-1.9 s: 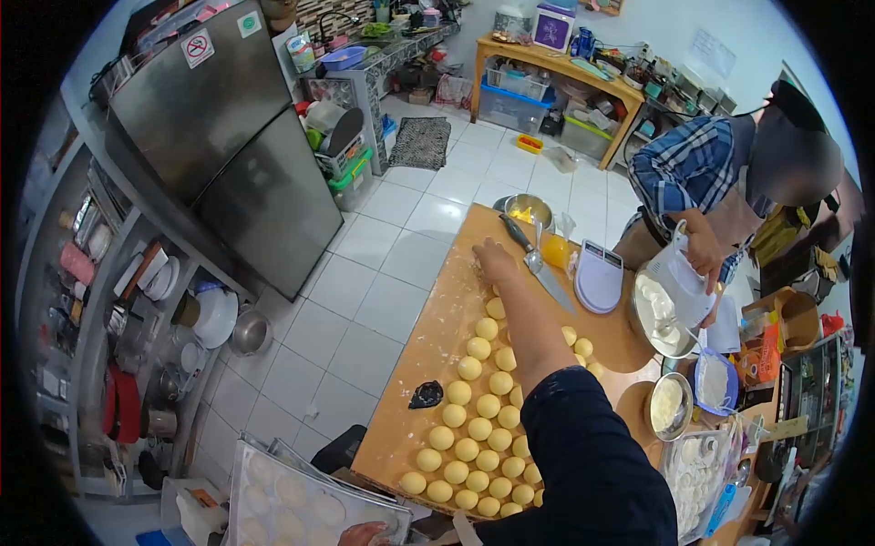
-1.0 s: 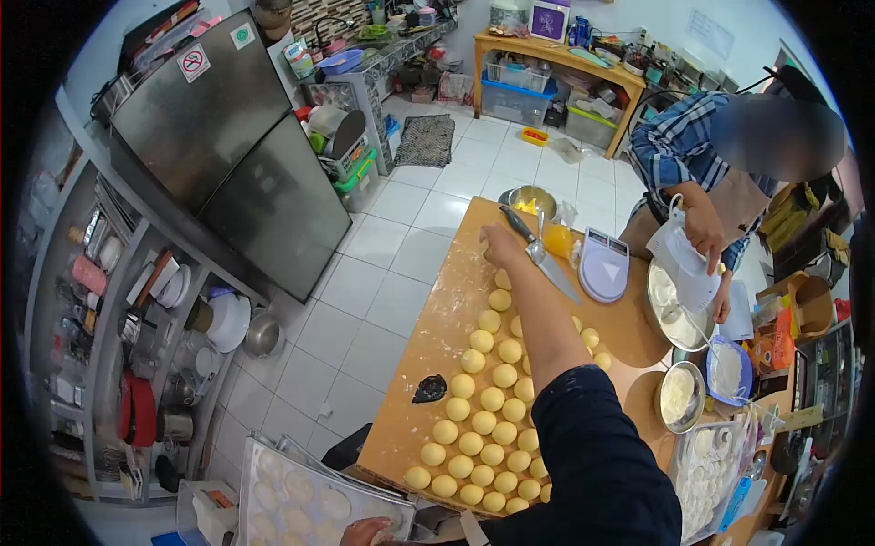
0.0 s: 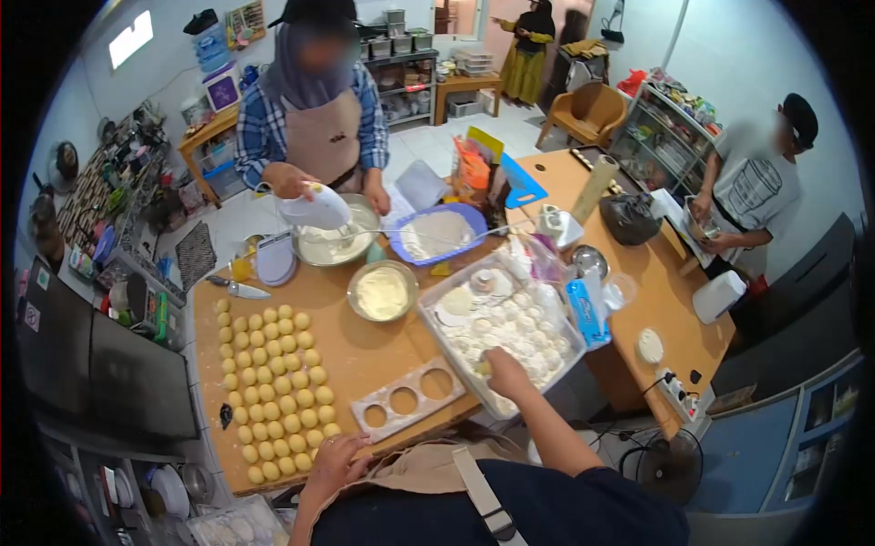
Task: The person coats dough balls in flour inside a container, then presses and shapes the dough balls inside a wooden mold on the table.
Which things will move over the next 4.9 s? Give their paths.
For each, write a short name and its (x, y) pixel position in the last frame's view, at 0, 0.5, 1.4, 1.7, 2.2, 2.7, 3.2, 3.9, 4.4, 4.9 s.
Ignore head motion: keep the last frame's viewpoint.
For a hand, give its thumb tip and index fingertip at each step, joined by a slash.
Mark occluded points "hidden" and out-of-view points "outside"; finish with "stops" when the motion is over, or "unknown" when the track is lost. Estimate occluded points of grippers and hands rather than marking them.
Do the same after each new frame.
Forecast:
left hand: (371, 460)/(368, 444) (410, 465)/(405, 450) (413, 470)/(407, 454) (416, 467)/(409, 452) (419, 467)/(416, 450) (419, 472)/(416, 455) (411, 470)/(409, 454) (405, 475)/(401, 460) (346, 489)/(339, 473) (270, 537)/(258, 524)
right hand: (493, 374)/(484, 362) (511, 401)/(495, 390) (499, 384)/(485, 368) (492, 387)/(484, 378) (499, 394)/(487, 389) (486, 379)/(470, 368) (496, 364)/(481, 346) (499, 390)/(492, 385) (493, 359)/(481, 340) (268, 477)/(254, 478)

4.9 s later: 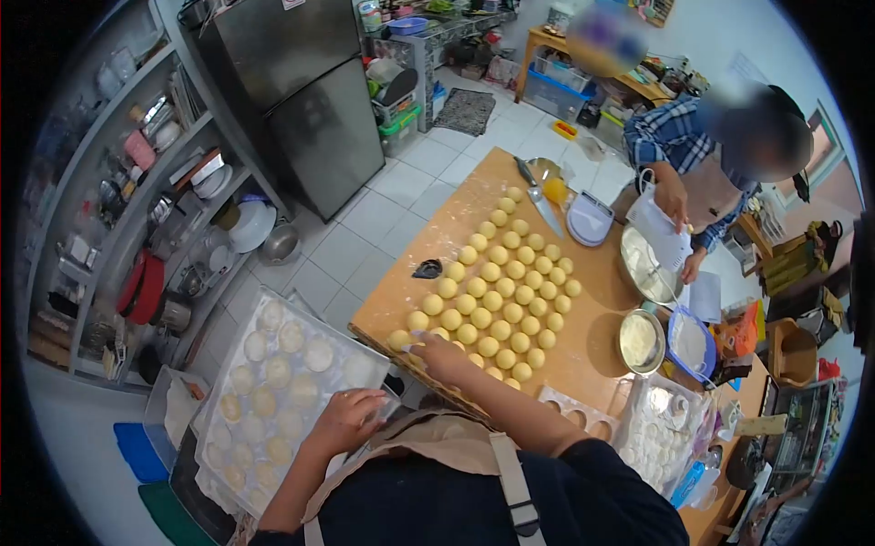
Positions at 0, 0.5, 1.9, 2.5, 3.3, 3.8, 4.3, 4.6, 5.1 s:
yellow dough ball: (399, 340) (417, 321) (613, 466) stops
yellow dough ball: (417, 322) (417, 322) (417, 322) (417, 322) (417, 322) (417, 322) (417, 322) (410, 312) (481, 332)
left hand: (382, 423)/(385, 403) (348, 431)/(349, 410) (559, 489)/(574, 475) (554, 495)/(567, 480) (551, 482)/(561, 467) (493, 447)/(504, 427) (372, 421)/(372, 402) (343, 437)/(340, 417) (385, 412)/(392, 392)
right hand: (425, 365)/(409, 350) (395, 347)/(389, 332) (606, 490)/(605, 480) (613, 487)/(620, 470) (626, 475)/(627, 465) (643, 469)/(647, 451) (429, 346)/(419, 328) (410, 329)/(406, 318) (477, 354)/(481, 328)

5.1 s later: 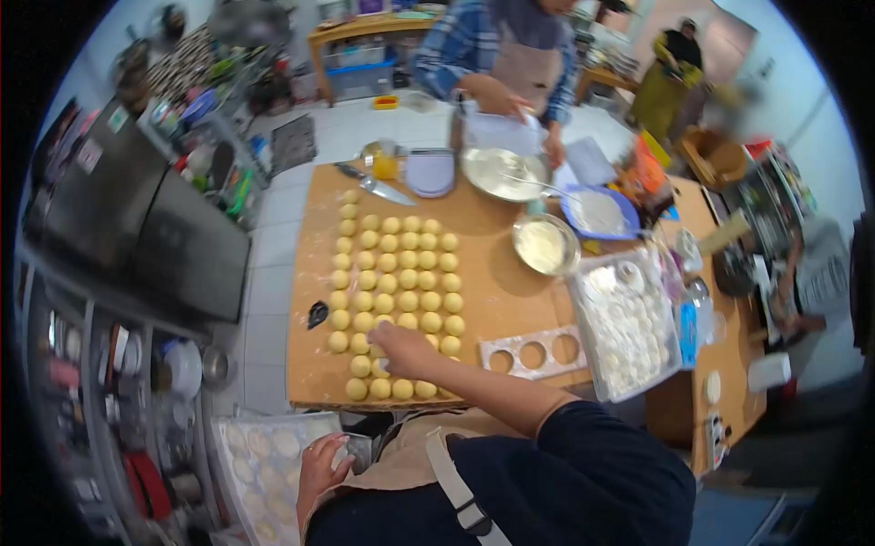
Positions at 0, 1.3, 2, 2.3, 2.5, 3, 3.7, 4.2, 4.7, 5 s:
yellow dough ball: (377, 344) (609, 375) (614, 380) (613, 378) (616, 381) (616, 381) (616, 381) (616, 381) hidden hidden
flour-coated dough ball: hidden hidden hidden hidden hidden (645, 300) (644, 300) (656, 308) (574, 345) (526, 355)
left hand: (352, 461)/(343, 442) (534, 434)/(537, 413) (547, 427)/(552, 406) (550, 429)/(553, 408) (542, 428)/(542, 407) (534, 440)/(532, 419) (557, 424)/(555, 405) (515, 400)/(512, 371) (508, 389)/(510, 347) (499, 389)/(503, 347)
right hand: (388, 364)/(374, 341) (618, 383)/(618, 366) (622, 385)/(618, 375) (616, 392)/(612, 377) (635, 355)/(633, 339) (648, 306)/(648, 300) (650, 314)/(648, 300) (665, 308)/(663, 300) (574, 354)/(569, 338) (531, 365)/(524, 348)

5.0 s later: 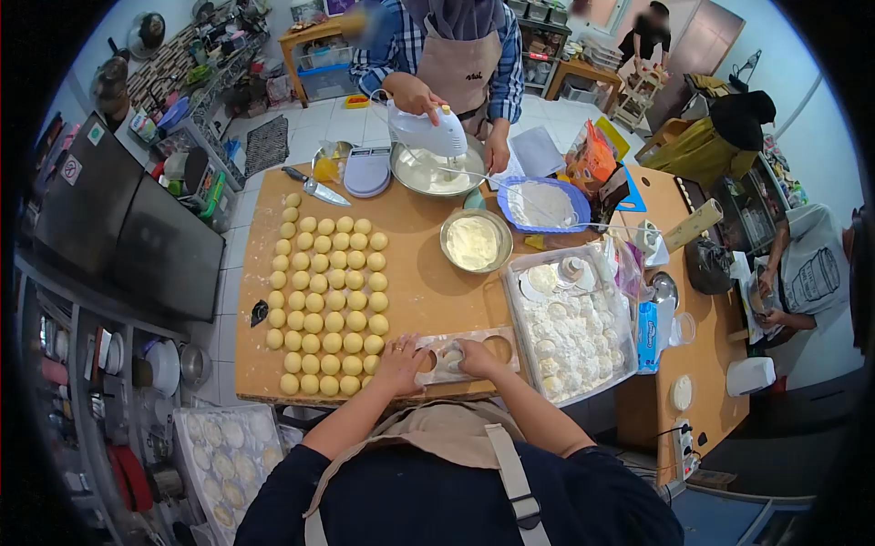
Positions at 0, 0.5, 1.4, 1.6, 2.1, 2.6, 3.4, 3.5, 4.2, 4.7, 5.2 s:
round floury dough press: (573, 269) (573, 269) (485, 329) (458, 351) (448, 355) (461, 336) (450, 355) (450, 355) (461, 352) (449, 356) (467, 350)
right hand: (454, 367)/(449, 348) (574, 354)/(572, 340) (496, 333)/(488, 321) (471, 362)/(460, 351) (461, 361)/(454, 356) (472, 348)/(466, 335) (460, 364)/(452, 357) (461, 364)/(452, 357) (470, 360)/(462, 352) (461, 364)/(455, 358) (476, 358)/(468, 349)

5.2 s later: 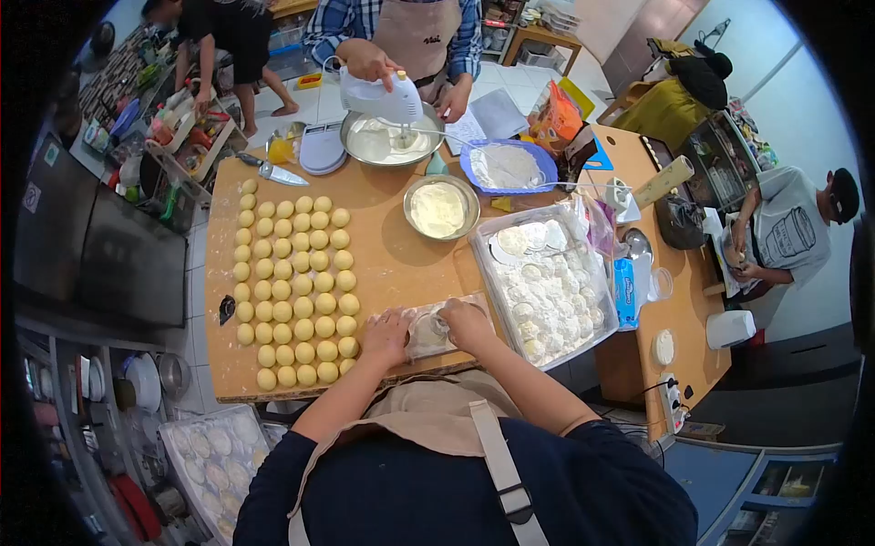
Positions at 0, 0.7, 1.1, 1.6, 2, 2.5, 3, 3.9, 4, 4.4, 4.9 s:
round floury dough press: (443, 321) (445, 322) (447, 322) (445, 319) (429, 327) (441, 305) (429, 328) stops
right hand: (453, 329)/(444, 319) (453, 326)/(448, 323) (454, 327)/(448, 323) (456, 324)/(449, 317) (438, 335)/(431, 330) (455, 313)/(446, 308) (441, 335)/(432, 332) stops

